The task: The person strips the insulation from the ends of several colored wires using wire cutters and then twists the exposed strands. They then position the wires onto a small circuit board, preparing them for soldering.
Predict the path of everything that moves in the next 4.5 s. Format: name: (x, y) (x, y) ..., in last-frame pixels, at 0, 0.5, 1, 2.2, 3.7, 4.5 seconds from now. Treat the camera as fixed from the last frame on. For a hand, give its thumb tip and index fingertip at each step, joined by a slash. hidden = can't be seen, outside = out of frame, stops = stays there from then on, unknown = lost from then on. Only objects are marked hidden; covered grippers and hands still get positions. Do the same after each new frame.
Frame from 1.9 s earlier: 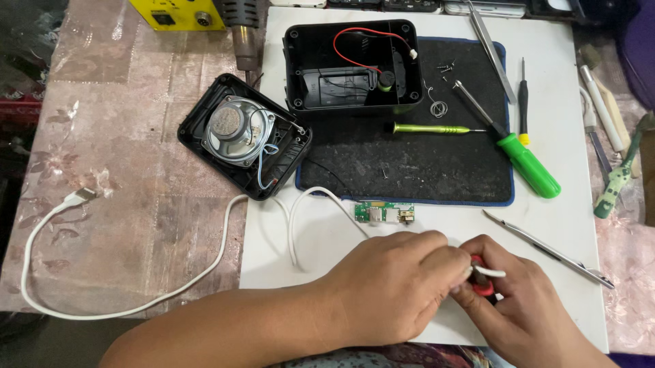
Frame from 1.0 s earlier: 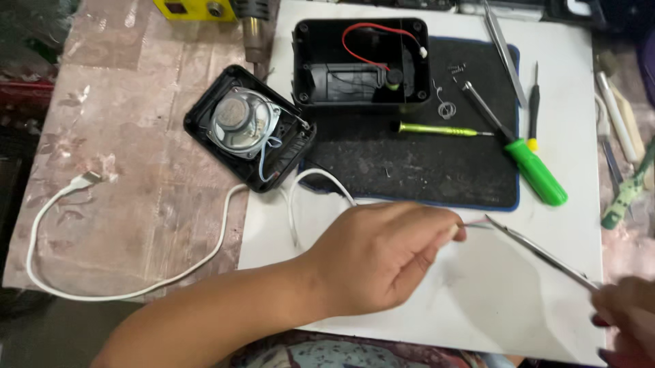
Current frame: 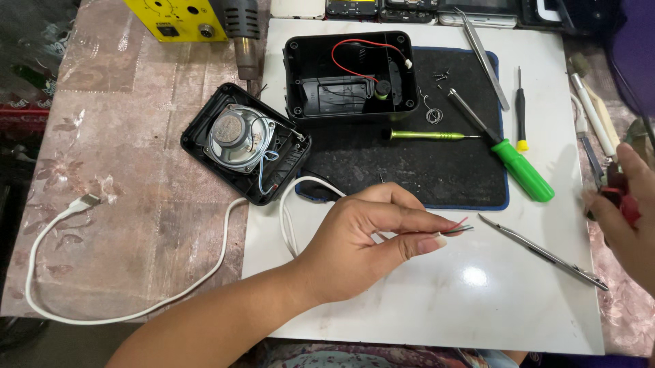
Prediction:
white USB cable: (223, 254) (220, 258) (217, 258) (219, 238) stops
red-handled wire cutters: (618, 196) (613, 193) hidden (596, 196) stops
left hand: (438, 248)/(454, 227) (430, 242)/(438, 222) (427, 243)/(438, 219) (412, 209)/(424, 198) (418, 220)/(424, 203) (421, 226)/(425, 209)
right hand: (593, 194)/(621, 157) (585, 186)/(626, 158) (590, 159)/(591, 150) (461, 195)/(451, 175) (482, 215)/(455, 199) (450, 217)/(448, 200)

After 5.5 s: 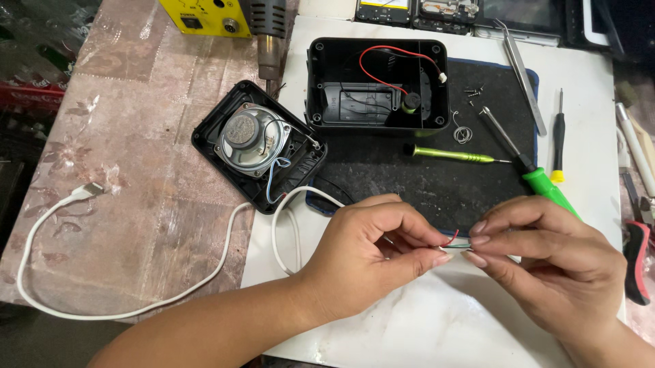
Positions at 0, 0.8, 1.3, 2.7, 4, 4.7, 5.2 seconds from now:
white USB cable: (224, 256) (226, 257) (226, 258) (217, 270) (215, 266) stops
small green circuit board: hidden hidden hidden (391, 265) (435, 278) (436, 303) (436, 303)
left hand: (440, 259)/(440, 247) (438, 276)/(444, 268) (442, 271)/(440, 267) (419, 223)/(422, 205) (432, 258)/(425, 240) (439, 270)/(431, 245) (439, 271)/(431, 249)
right hand: (475, 256)/(480, 241) (471, 278)/(479, 262) (467, 285)/(480, 252) (428, 279)/(424, 258) (479, 279)/(465, 246) (471, 262)/(471, 227) (474, 268)/(463, 247)

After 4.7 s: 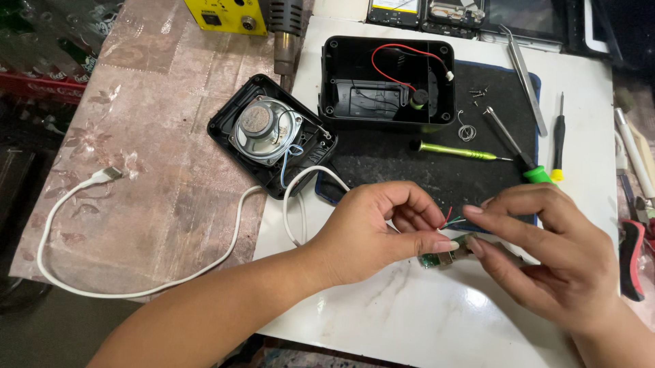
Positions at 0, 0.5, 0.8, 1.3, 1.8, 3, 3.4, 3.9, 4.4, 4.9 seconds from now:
left hand: (445, 248)/(438, 227) (445, 249)/(438, 230) (445, 251)/(440, 233) (447, 254)/(440, 234) (447, 251)/(440, 231) (446, 242)/(457, 219) (448, 256)/(458, 241) (453, 249)/(464, 230) stops
right hand: (475, 243)/(476, 208) (478, 248)/(468, 227) (479, 250)/(469, 230) (471, 244)/(472, 214) (470, 246)/(469, 217) (468, 248)/(478, 222) (459, 250)/(473, 237) (535, 208)/(531, 197) (497, 239)/(497, 227) (485, 262)/(496, 249)

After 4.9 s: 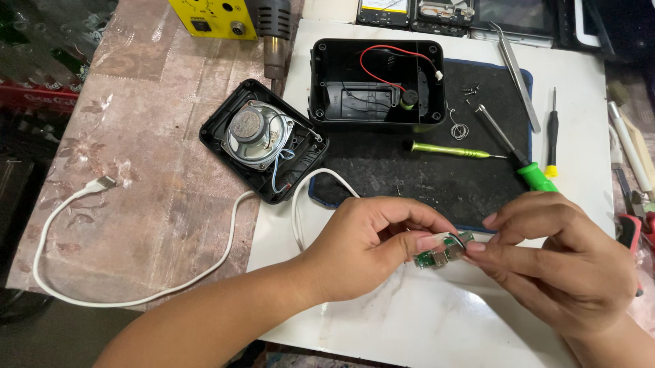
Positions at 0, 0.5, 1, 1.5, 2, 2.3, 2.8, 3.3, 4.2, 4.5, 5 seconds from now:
left hand: (436, 241)/(450, 233) (441, 242)/(448, 233) (425, 223)/(433, 216) (425, 219)/(433, 217) (426, 222)/(443, 214) (432, 230)/(448, 217) (438, 247)/(456, 237) (435, 251)/(438, 240) (436, 252)/(441, 226) (435, 251)/(443, 228) (429, 238)/(435, 224)
right hand: (470, 261)/(479, 248) (453, 268)/(457, 247) (489, 229)/(496, 216) (467, 242)/(474, 222) (459, 253)/(460, 229) (465, 246)/(464, 231) (492, 227)/(478, 221) (479, 228)/(474, 212) (462, 248)/(455, 230) (468, 238)/(467, 211) (481, 228)/(484, 202)

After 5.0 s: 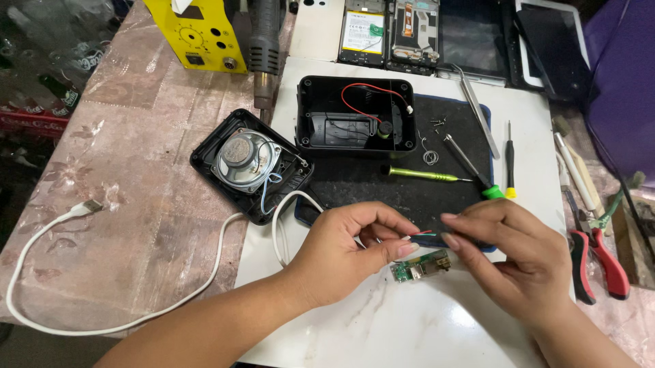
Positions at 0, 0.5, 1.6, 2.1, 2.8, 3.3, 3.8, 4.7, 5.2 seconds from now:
white USB cable: (218, 264) (212, 271) (201, 272) (200, 270) (197, 268) (199, 267) (201, 265) stops
red-handled wire cutters: (591, 245) (591, 245) (581, 242) (498, 246) (434, 255) (431, 258) (433, 258) (434, 258) (428, 259)
left hand: (407, 248)/(413, 235) (403, 240)/(400, 236) (390, 239)/(395, 235) (383, 228)/(391, 227) (394, 253)/(400, 250) (397, 252)/(404, 248) (400, 253)/(405, 248) (400, 256)/(409, 257) (401, 255)/(408, 259)
right hand: (452, 238)/(453, 214) (570, 213)/(584, 195) (577, 254)/(611, 230) (521, 260)/(479, 217) (421, 258)/(412, 221) (423, 263)/(413, 229) (429, 261)/(419, 228) (420, 272)/(415, 272) (415, 265)/(407, 247)

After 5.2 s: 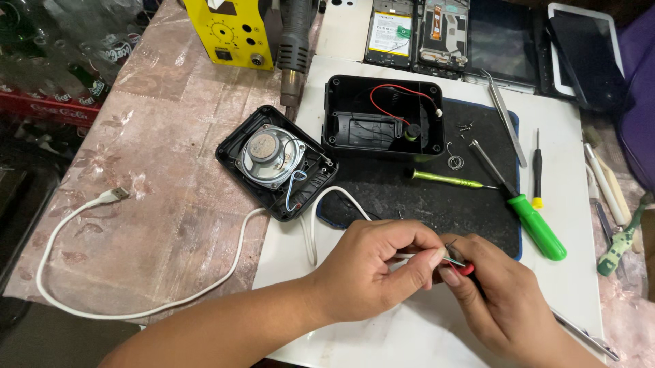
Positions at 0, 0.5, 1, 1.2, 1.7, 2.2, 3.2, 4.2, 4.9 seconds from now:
red-handled wire cutters: (461, 265) (462, 268) (460, 267) (460, 265) (462, 266) (463, 272) (463, 267) (466, 272) (467, 277)
left hand: (439, 259)/(445, 263) (442, 266)/(443, 265) (441, 262)/(440, 268) (441, 266)/(444, 270) (439, 264)/(442, 268) (439, 266)/(445, 272) (441, 263)/(446, 267) (443, 267)/(449, 273) (443, 272)/(455, 273)
right hand: (447, 270)/(439, 252) (450, 272)/(448, 255) (458, 283)/(443, 292) (451, 276)/(444, 282) (446, 272)/(439, 248) (449, 281)/(441, 270) (455, 280)/(446, 280) (452, 273)/(452, 255) (467, 294)/(446, 290)

